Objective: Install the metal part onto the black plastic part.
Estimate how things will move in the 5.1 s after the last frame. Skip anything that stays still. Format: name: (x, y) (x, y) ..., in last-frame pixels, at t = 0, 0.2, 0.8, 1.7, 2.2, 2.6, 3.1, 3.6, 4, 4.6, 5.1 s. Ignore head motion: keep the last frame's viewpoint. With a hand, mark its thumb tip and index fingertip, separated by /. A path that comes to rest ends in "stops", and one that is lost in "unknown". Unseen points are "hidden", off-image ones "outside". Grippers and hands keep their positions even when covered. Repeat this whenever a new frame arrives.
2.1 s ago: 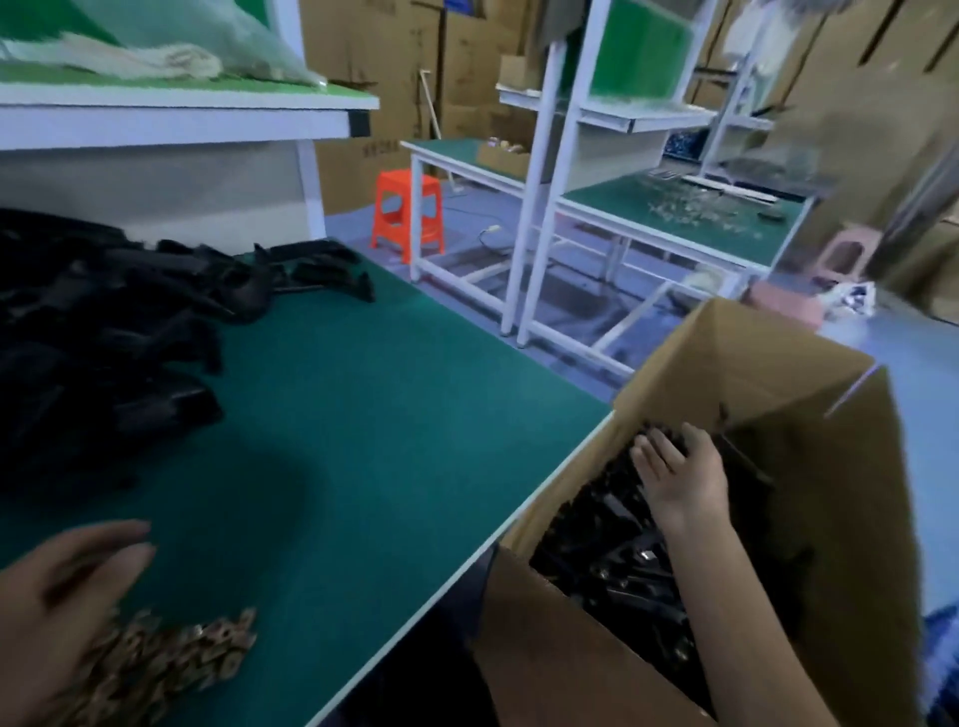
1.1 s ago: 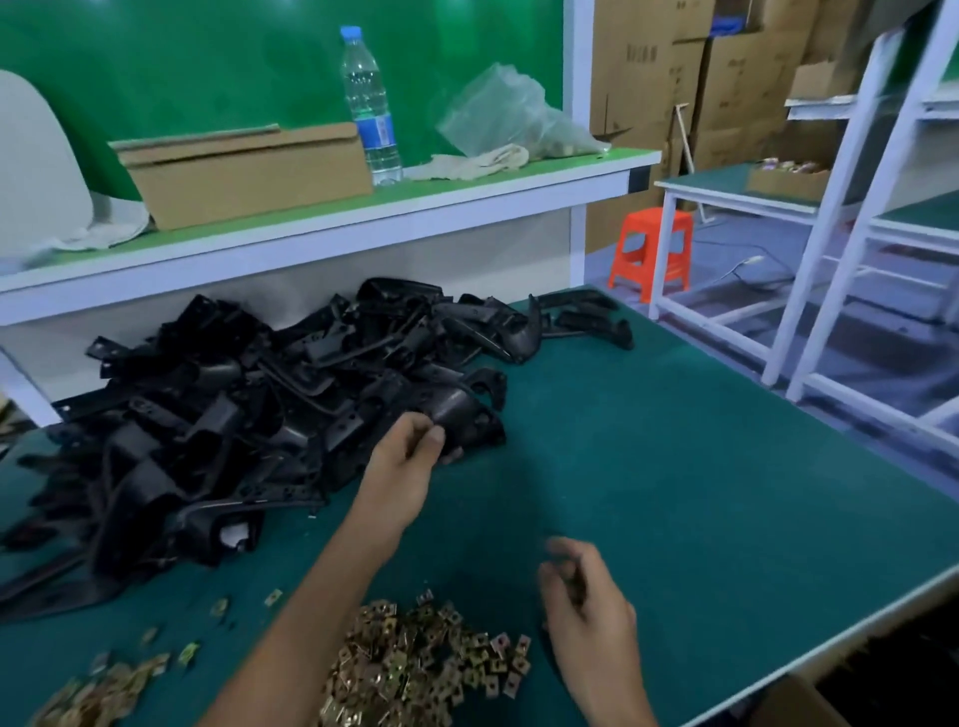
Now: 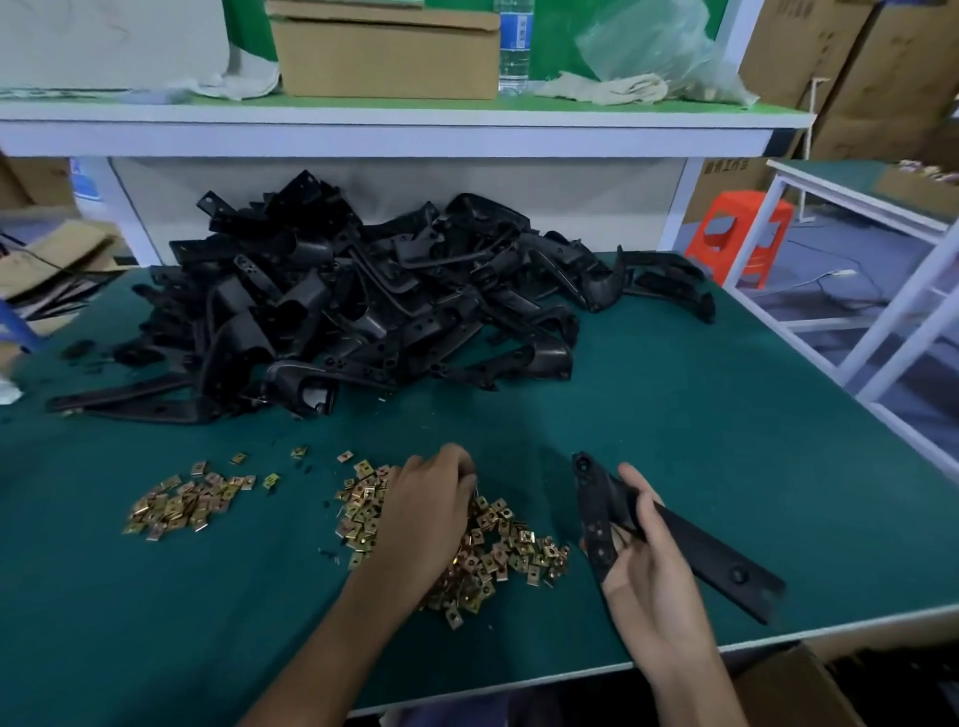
black plastic bracket: (674, 534) (674, 551) (639, 550) (436, 534) (429, 561) (439, 598) (526, 593) (495, 584) (489, 604) (505, 609) (491, 620)
small brass metal clip: hidden hidden hidden (304, 514) (339, 566) (343, 608) (438, 590) (411, 590) (399, 626) (422, 632) (398, 647)
small brass metal clip: hidden hidden hidden hidden hidden hidden hidden (367, 539) (371, 552) (367, 578) (354, 572)
left hand: (474, 470)/(473, 465) (485, 488)/(477, 474) (439, 499)/(453, 525) (298, 512)/(329, 533) (333, 572)/(342, 566) (352, 630)/(351, 593) (377, 518)/(375, 498) (370, 550)/(374, 532) (365, 569)/(375, 548) (377, 600)/(376, 556) (346, 575)/(358, 601)
right hand: (643, 493)/(616, 463) (631, 512)/(602, 478) (573, 513)/(558, 479) (381, 519)/(393, 482) (357, 549)/(392, 488) (362, 598)/(404, 524) (460, 581)/(479, 533) (432, 554)/(437, 523) (421, 564)/(430, 530) (446, 570)/(436, 536) (416, 570)/(432, 529)

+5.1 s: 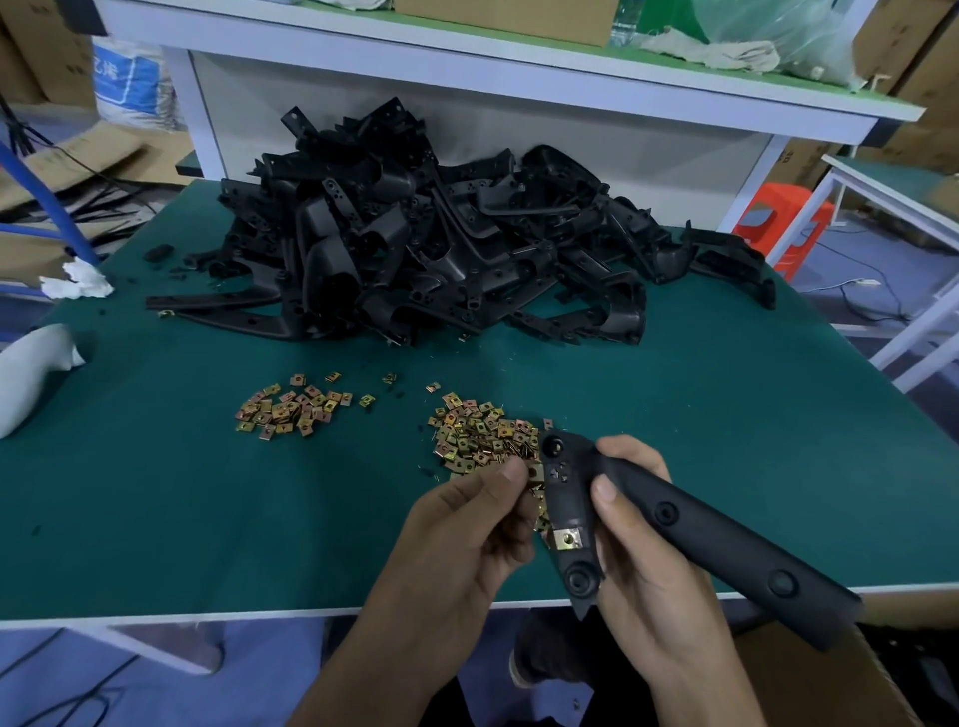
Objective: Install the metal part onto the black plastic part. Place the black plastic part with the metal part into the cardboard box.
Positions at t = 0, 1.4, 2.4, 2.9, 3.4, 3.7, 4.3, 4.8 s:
black plastic bracket: (674, 520) (667, 532) outside hidden hidden hidden hidden hidden
black plastic bracket: (565, 325) (565, 325) (565, 325) (565, 325) (541, 427) (642, 520) (674, 559) (677, 526)
small brass metal clip: (568, 538) (563, 559) hidden hidden hidden hidden hidden hidden
small brass metal clip: (533, 471) (550, 494) hidden hidden hidden hidden hidden hidden
left hand: (526, 473)/(539, 495) (544, 492)/(538, 530) (622, 592)/(646, 597) (522, 508)/(540, 506) (494, 442)/(512, 439) (543, 482)/(567, 491) (493, 414)/(488, 410) (492, 417)/(492, 421)
right hand: (595, 475)/(590, 446) (592, 528)/(573, 490) outside (538, 355)/(548, 307) (513, 500)/(507, 442) (606, 518)/(615, 489) (632, 516)/(589, 541) (635, 496)/(605, 491)

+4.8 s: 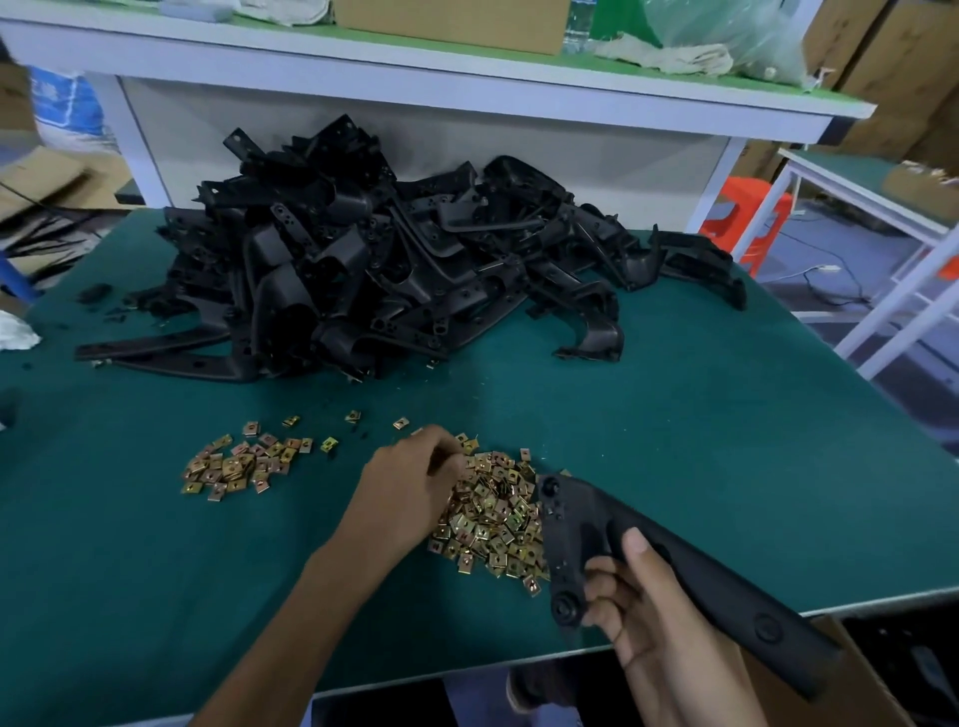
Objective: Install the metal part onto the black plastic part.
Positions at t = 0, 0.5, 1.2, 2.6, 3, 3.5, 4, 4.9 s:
black plastic bracket: (665, 555) (657, 505) (652, 516) (667, 529) (656, 542) (658, 542) (652, 542) outside
small brass metal clip: hidden (519, 516) (541, 544) (568, 538) (558, 564) (559, 569) (553, 581) outside
small brass metal clip: hidden hidden hidden hidden (529, 491) (533, 509) (528, 514) outside
left hand: (464, 456)/(465, 460) (506, 532)/(519, 510) (526, 546)/(532, 540) (457, 460)/(461, 462) (533, 511)/(534, 478) (521, 521)/(532, 491) (515, 515)/(515, 498) unknown
right hand: (619, 546)/(586, 537) (587, 495)/(559, 478) (567, 529)/(549, 518) (625, 516)/(598, 516) (588, 529)/(573, 514) (594, 532)/(576, 523) (583, 537)/(575, 537) outside

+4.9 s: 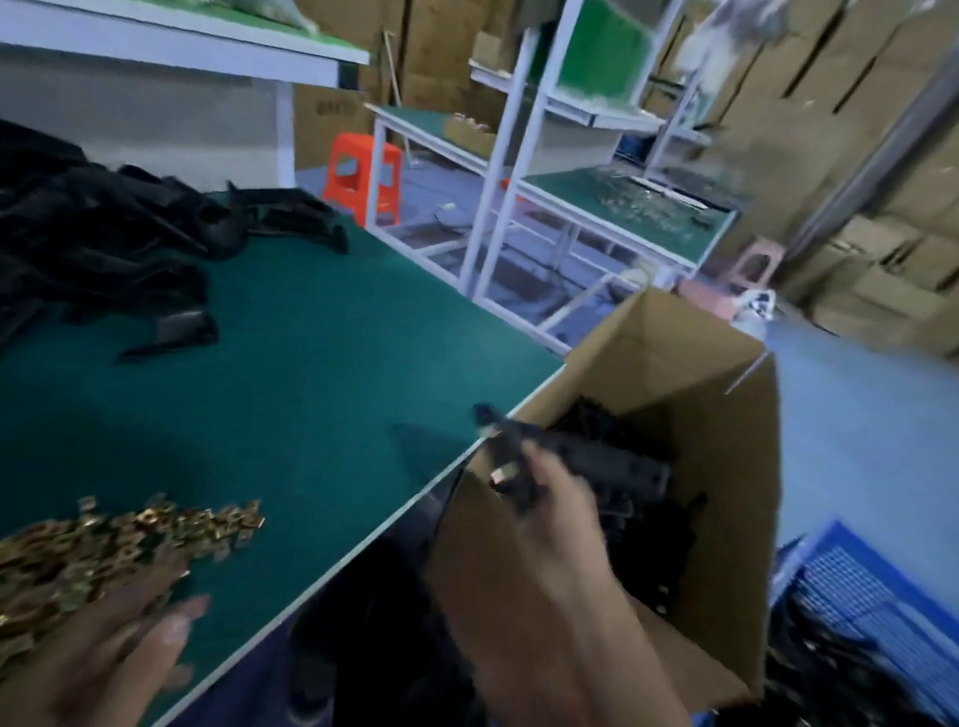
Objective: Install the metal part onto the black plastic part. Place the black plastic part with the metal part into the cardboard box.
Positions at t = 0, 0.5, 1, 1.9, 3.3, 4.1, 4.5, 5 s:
black plastic bracket: (180, 318) (180, 318) (178, 317) (298, 493) (208, 512) (213, 527) (227, 541) (290, 491)
small brass metal clip: hidden hidden hidden hidden (19, 635) (101, 606) (123, 606) (179, 566)
right hand: (517, 448)/(512, 452) (355, 374)/(346, 359) (160, 321)/(199, 306) (241, 514)/(234, 452) (77, 568)/(94, 477) (77, 571)/(158, 464) (155, 548)/(156, 492) (210, 488)/(240, 444)

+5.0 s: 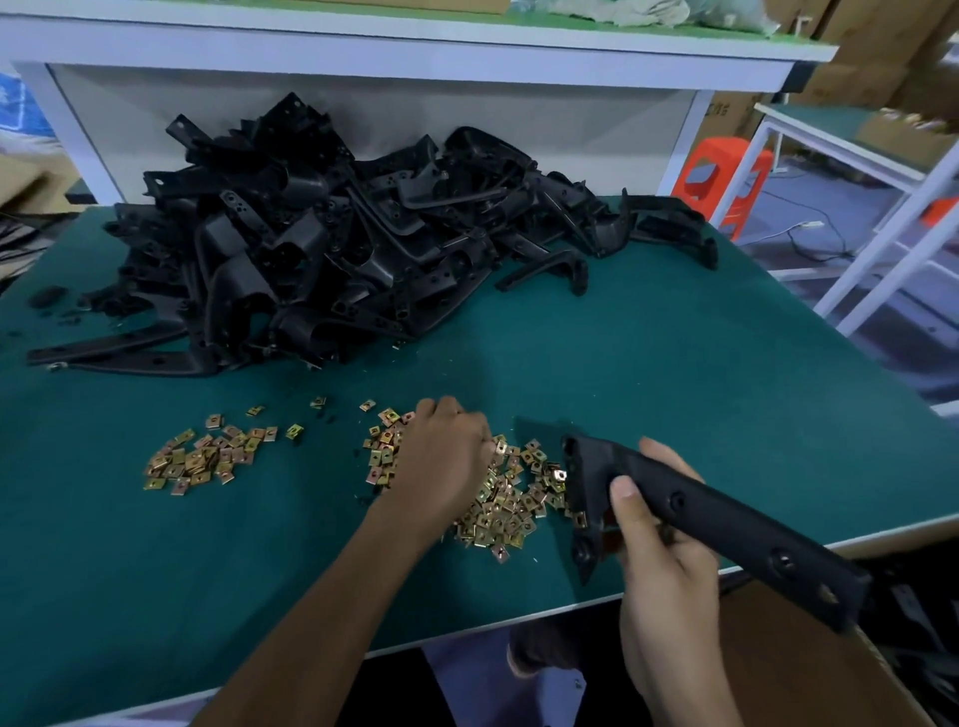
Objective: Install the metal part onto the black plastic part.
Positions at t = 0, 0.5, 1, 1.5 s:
small brass metal clip: hidden (503, 445) (462, 442) (444, 424)
left hand: (493, 432)/(488, 435) (492, 443)/(509, 435) (450, 458)/(460, 432) (452, 443)/(439, 421)
right hand: (625, 470)/(643, 439) (605, 492)/(606, 443) stops

